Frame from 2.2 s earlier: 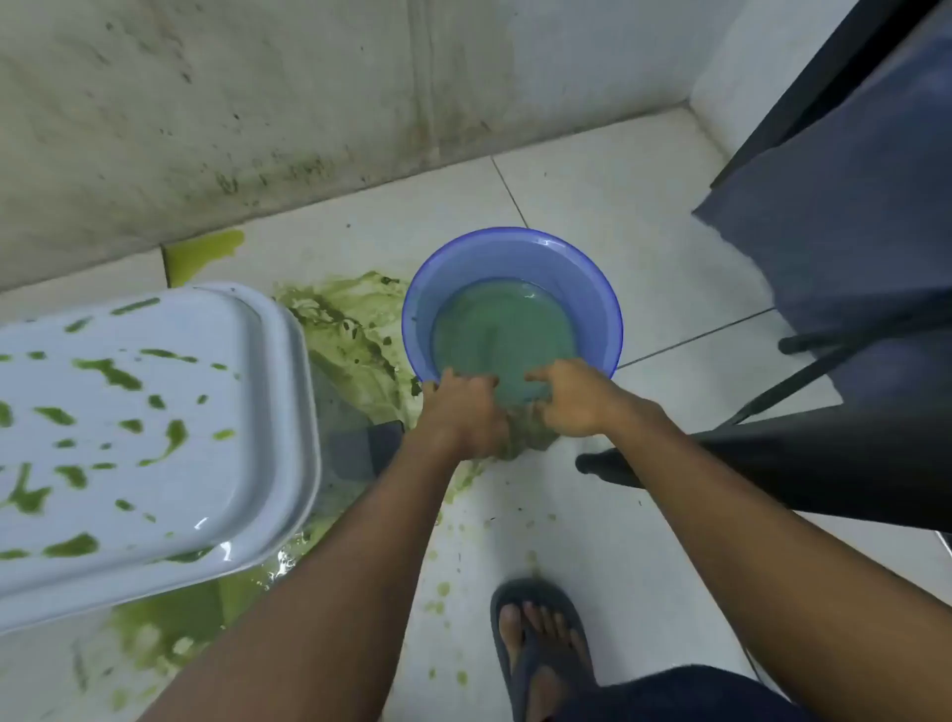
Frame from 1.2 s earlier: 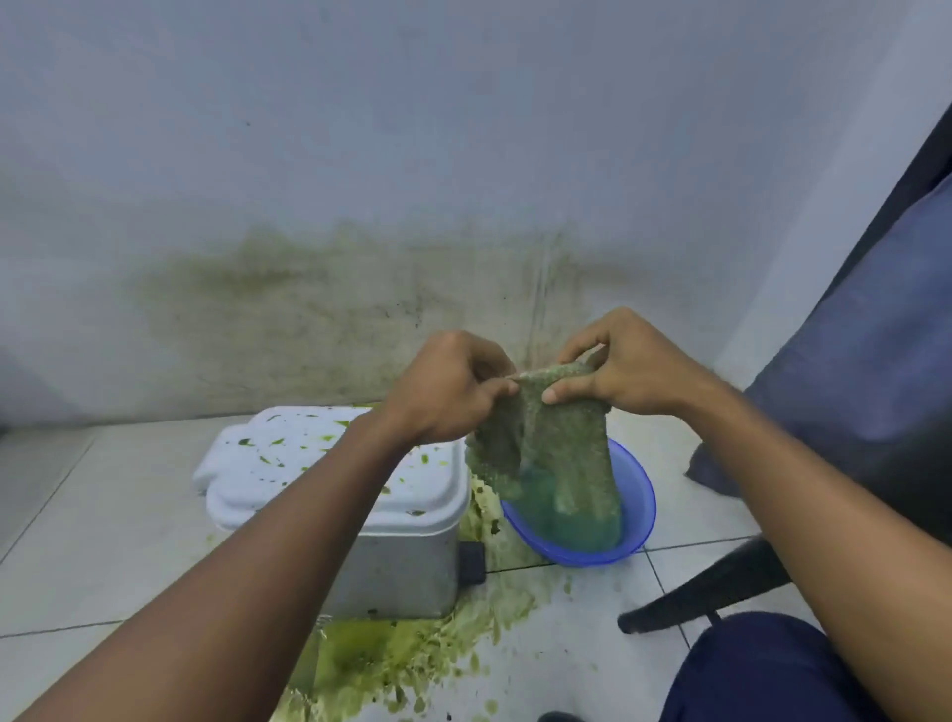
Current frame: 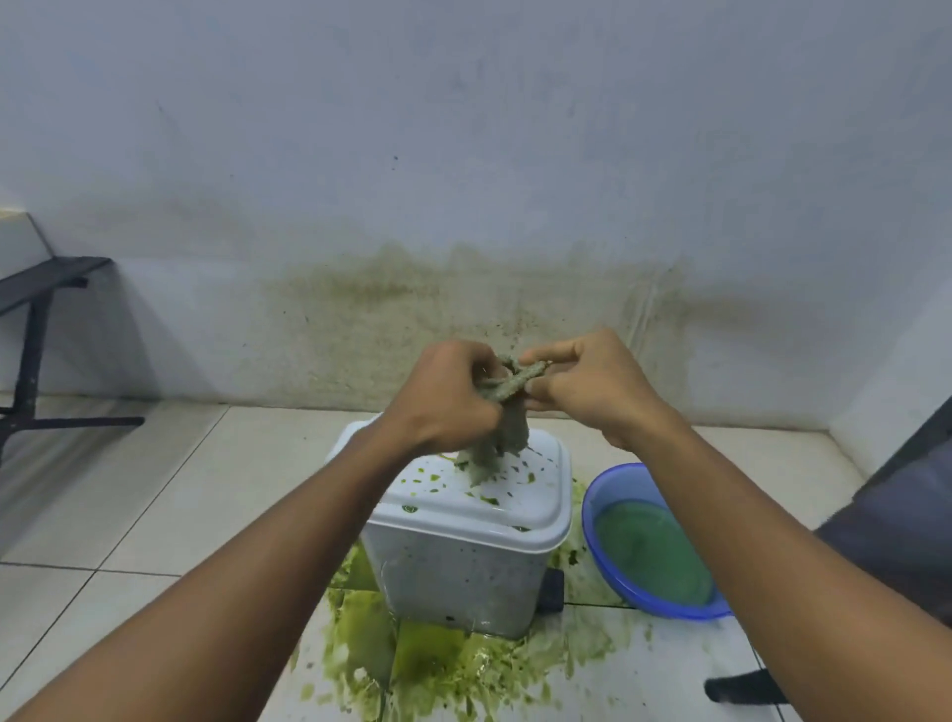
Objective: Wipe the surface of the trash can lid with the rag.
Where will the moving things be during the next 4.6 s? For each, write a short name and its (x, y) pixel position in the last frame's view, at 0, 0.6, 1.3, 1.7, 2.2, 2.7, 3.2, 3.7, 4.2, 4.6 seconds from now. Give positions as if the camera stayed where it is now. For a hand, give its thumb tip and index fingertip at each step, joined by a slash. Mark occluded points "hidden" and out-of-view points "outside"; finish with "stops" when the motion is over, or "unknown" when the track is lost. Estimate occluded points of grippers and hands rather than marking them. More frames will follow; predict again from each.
green rag: (503, 417) (450, 462) (455, 454) (418, 458) (439, 462) (469, 465) (470, 469) (485, 465) (475, 452) (473, 446)
pedal trash can with white lid: (458, 518) (458, 518) (458, 518) (458, 518) (458, 518) (458, 518) (458, 518) (451, 497) (450, 482) (448, 480)
left hand: (489, 407)/(501, 394) (433, 389)/(447, 362) (526, 444)/(509, 396) (475, 459)/(469, 420) (491, 466)/(493, 427) (520, 484)/(526, 443) (523, 490)/(528, 450) (537, 485)/(541, 443) (536, 477)/(534, 430) (534, 481)/(533, 426)
right hand: (535, 393)/(521, 374) (499, 410)/(507, 377) (502, 537)/(566, 430) (504, 542)/(559, 436) (508, 548)/(558, 430) (517, 549)/(559, 434) (518, 549)/(560, 435) (520, 540)/(548, 427) (529, 505)/(532, 430) (527, 504)/(535, 429)

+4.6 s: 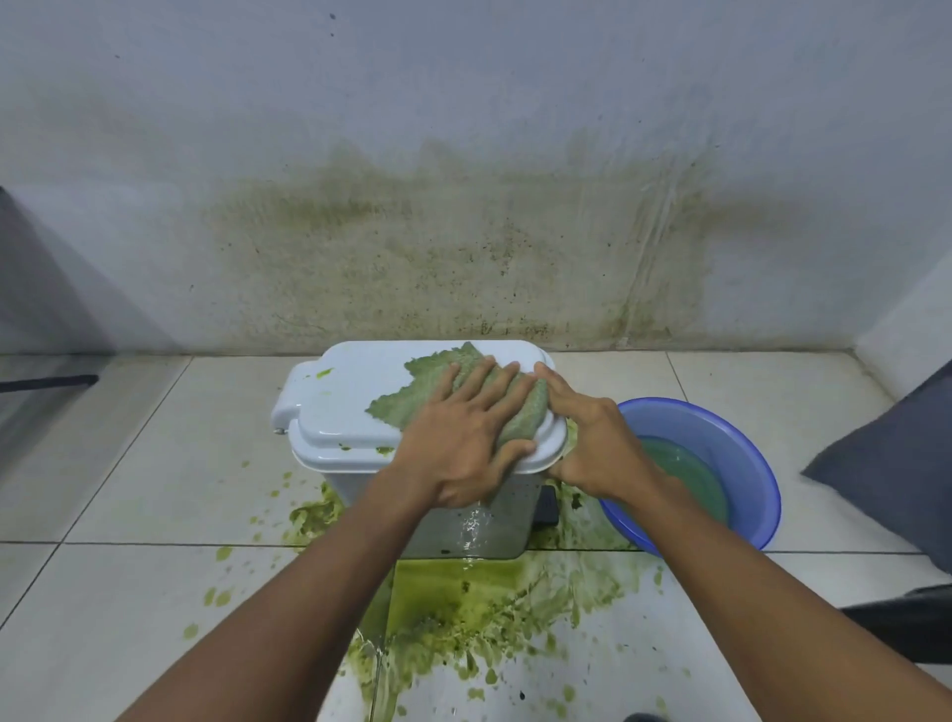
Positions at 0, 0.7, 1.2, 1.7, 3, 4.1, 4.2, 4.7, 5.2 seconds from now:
green rag: (454, 396) (425, 400) (426, 402) (412, 402) (414, 401) (387, 393) (420, 387) (385, 409) (346, 403)
left hand: (532, 435)/(528, 368) (482, 442)/(477, 368) (484, 442)/(480, 373) (470, 439)/(461, 369) (494, 422)/(475, 358) (444, 371)/(415, 330) (474, 368)/(453, 325) (446, 398)/(421, 354) (387, 385)/(360, 345)
right hand: (523, 460)/(531, 370) (533, 465)/(534, 374) (532, 465)/(532, 377) (534, 464)/(534, 377) (516, 425)/(528, 375) (523, 403)/(518, 384) (524, 403)/(518, 383) (527, 406)/(521, 387) (470, 393)/(466, 358)

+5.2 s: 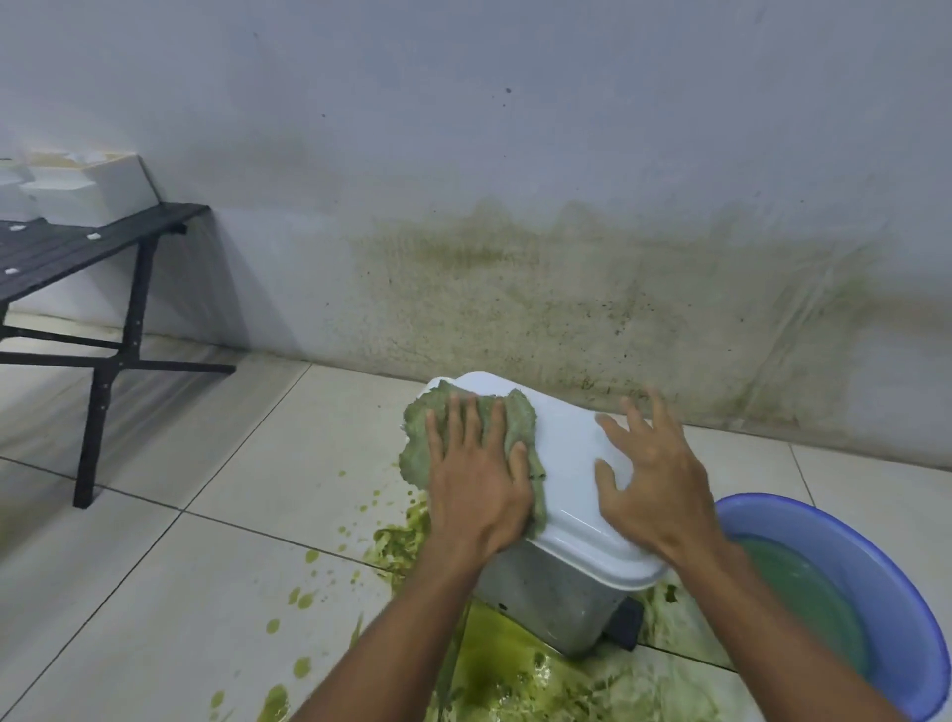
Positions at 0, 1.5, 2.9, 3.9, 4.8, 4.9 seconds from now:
green rag: (473, 447) (517, 435) (543, 483) (546, 396) (551, 473) (553, 497)
pedal trash can with white lid: (547, 494) (585, 503) (582, 492) stops
left hand: (518, 438)/(493, 392) (531, 420)/(482, 389) (550, 479)/(507, 425) (550, 388)/(535, 361) (553, 466)/(518, 420) (557, 504)/(514, 450)
right hand: (600, 462)/(596, 423) (587, 447)/(579, 407) (594, 453)/(590, 412) (595, 444)/(591, 404) (600, 437)/(596, 402) (601, 438)/(597, 403)

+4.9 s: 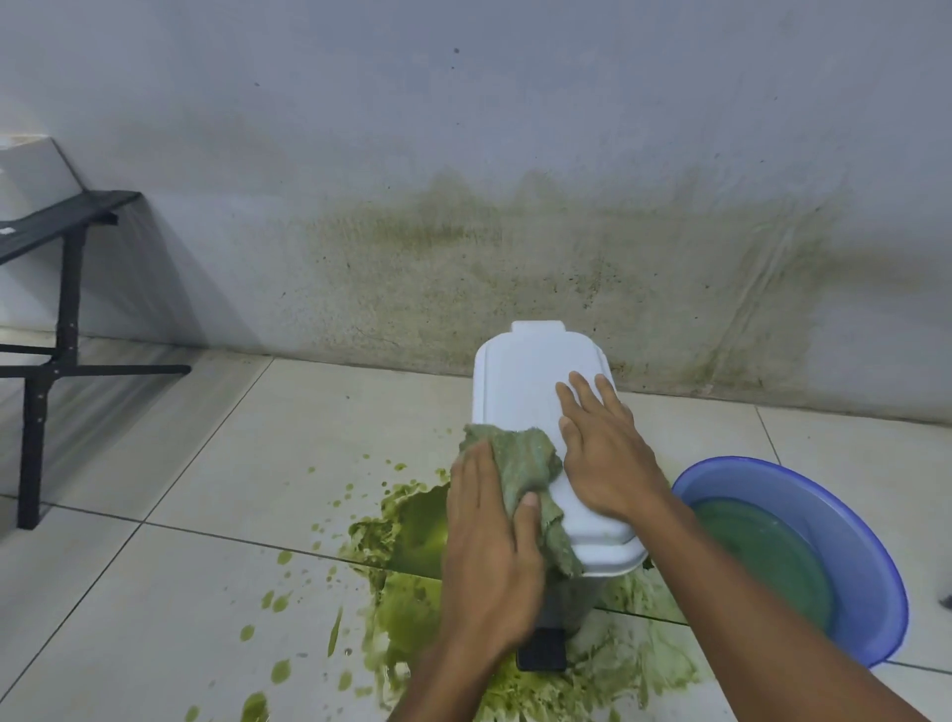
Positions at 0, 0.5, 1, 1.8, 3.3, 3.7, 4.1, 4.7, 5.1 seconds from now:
green rag: (521, 479) (538, 405) (535, 409) (513, 421) (483, 381) (462, 408) (493, 378) (480, 380) (497, 353)
pedal trash can with white lid: (553, 469) (566, 466) (554, 480) (538, 453) (550, 448) (557, 452) (562, 458) (567, 447) (578, 444)
left hand: (524, 487)/(478, 434) (539, 393)/(526, 370) (573, 406)/(551, 357) (554, 425)/(548, 374) (481, 365)/(473, 337) (466, 407)/(444, 371) (485, 359)/(481, 334) (475, 370)/(459, 351) (483, 342)/(477, 323)
right hand: (568, 415)/(563, 379) (586, 417)/(587, 384) (598, 358)/(601, 331) (580, 349)/(577, 320) (575, 376)/(566, 348) (570, 372)/(569, 348) (585, 386)/(605, 361) (576, 383)/(570, 349) (574, 375)/(578, 340)

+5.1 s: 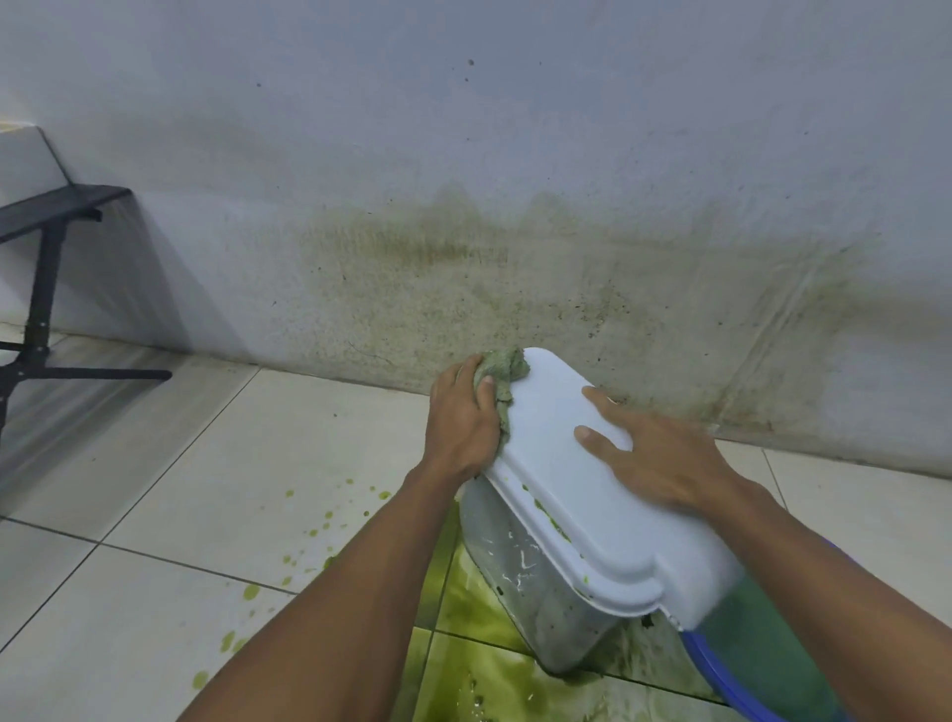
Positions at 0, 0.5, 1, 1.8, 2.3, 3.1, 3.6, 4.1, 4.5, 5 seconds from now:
green rag: (497, 387) (519, 451) (516, 410) (527, 454) (531, 468) (558, 552) (562, 545) (521, 477) (527, 467) (527, 463)
pedal trash can with white lid: (583, 499) (594, 541) (579, 534) stops
left hand: (483, 375)/(477, 353) (528, 457)/(493, 411) (511, 400)/(482, 366) (536, 453)/(497, 405) (544, 473)/(508, 421) (621, 645)/(534, 472) (625, 648)/(537, 471) (528, 550)/(503, 440) (522, 446)/(500, 409) (525, 447)/(481, 411)
right hand: (582, 421)/(587, 380) (593, 463)/(608, 413) (609, 462)/(608, 413) (604, 461)/(614, 418) (605, 462)/(615, 416) (614, 476)/(608, 428) (611, 476)/(607, 430) (613, 479)/(606, 430) (614, 477)/(608, 428) (602, 485)/(601, 430)

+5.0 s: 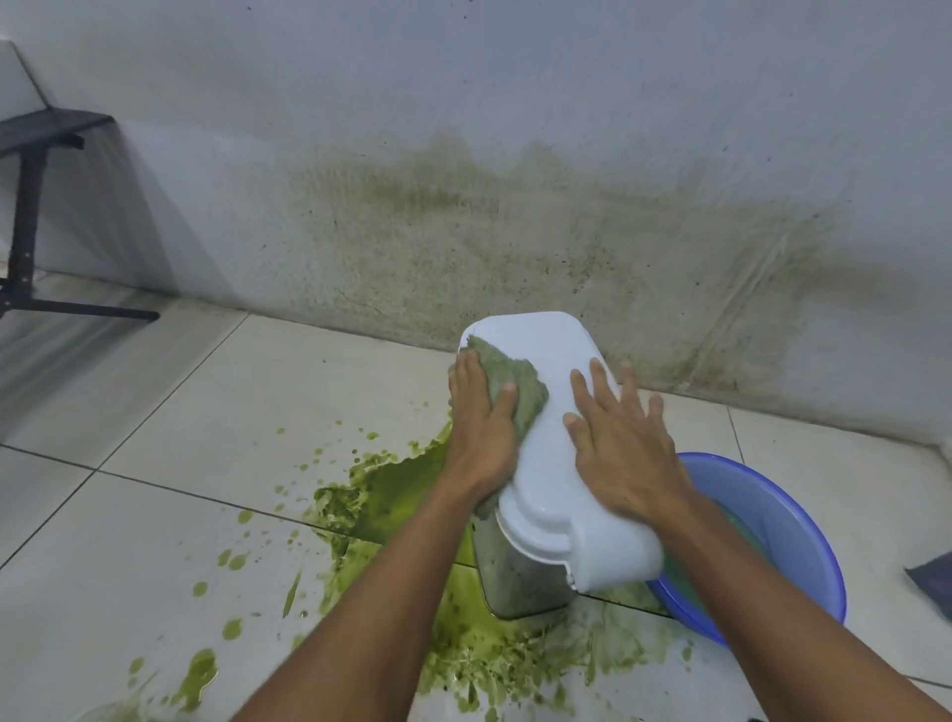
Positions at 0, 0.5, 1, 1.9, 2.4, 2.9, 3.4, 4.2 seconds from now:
green rag: (507, 395) (519, 472) (509, 473) (506, 458) (520, 495) (514, 377) (566, 378) (526, 410)
left hand: (505, 379)/(467, 348) (539, 474)/(489, 423) (525, 466)/(482, 418) (493, 434)/(467, 397) (525, 484)/(481, 429) (568, 387)/(568, 341) (627, 391)/(636, 357) (606, 419)/(606, 369)
right hand: (573, 413)/(575, 367) (564, 428)/(558, 373) (557, 422)/(553, 374) (548, 438)/(540, 379) (556, 430)/(543, 376) (596, 426)/(594, 424) (525, 484)/(542, 456) (655, 451)/(644, 436)

